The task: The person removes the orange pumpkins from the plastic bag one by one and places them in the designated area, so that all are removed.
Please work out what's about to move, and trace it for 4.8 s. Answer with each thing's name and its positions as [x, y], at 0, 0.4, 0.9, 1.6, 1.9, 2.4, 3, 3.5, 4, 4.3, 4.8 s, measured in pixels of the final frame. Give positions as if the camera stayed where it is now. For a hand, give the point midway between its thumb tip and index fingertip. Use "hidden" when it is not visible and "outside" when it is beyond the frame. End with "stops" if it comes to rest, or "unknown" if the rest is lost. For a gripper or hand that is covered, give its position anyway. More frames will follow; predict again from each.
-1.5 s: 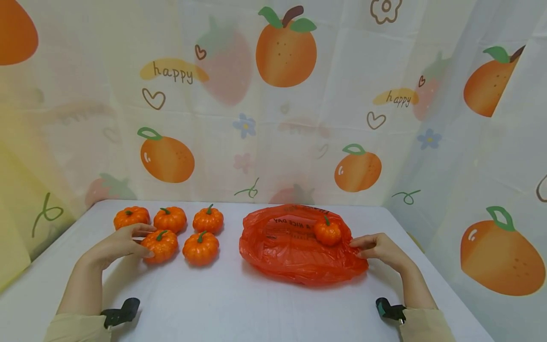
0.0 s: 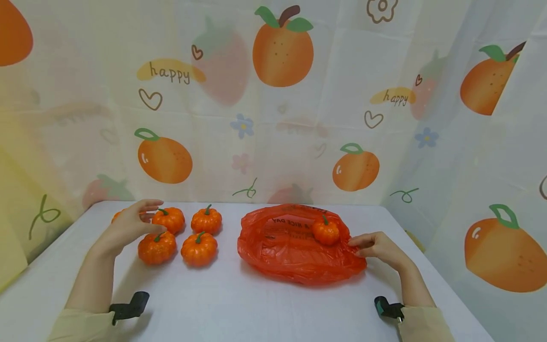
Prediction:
left hand: [162, 214] [185, 205] [216, 203] [262, 213] [277, 217] [297, 222] [309, 222] [313, 223] [318, 223] stops

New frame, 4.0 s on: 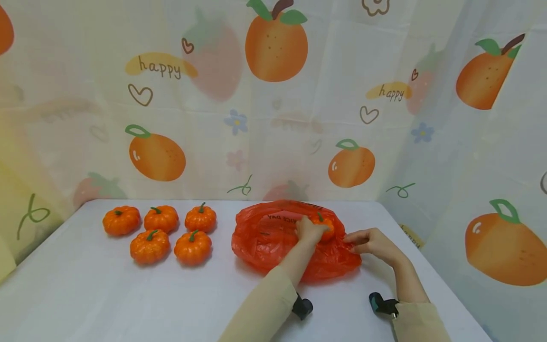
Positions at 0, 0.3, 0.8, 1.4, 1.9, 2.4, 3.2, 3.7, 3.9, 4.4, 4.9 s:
small orange pumpkin: [320, 227] [321, 228] [321, 227] [322, 229] [321, 232] [320, 232] [317, 229] [310, 222] [305, 219] [293, 212] [275, 202]
left hand: [313, 221] [313, 221] [313, 223] [312, 224] [312, 227] [311, 228] [307, 226] [299, 219] [295, 216] [284, 209] [264, 201]

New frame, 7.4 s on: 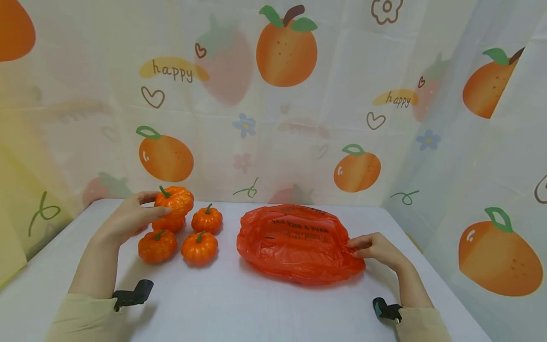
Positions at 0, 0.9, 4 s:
small orange pumpkin: [174, 202] [121, 216] hidden
left hand: [163, 200] [109, 213] unknown

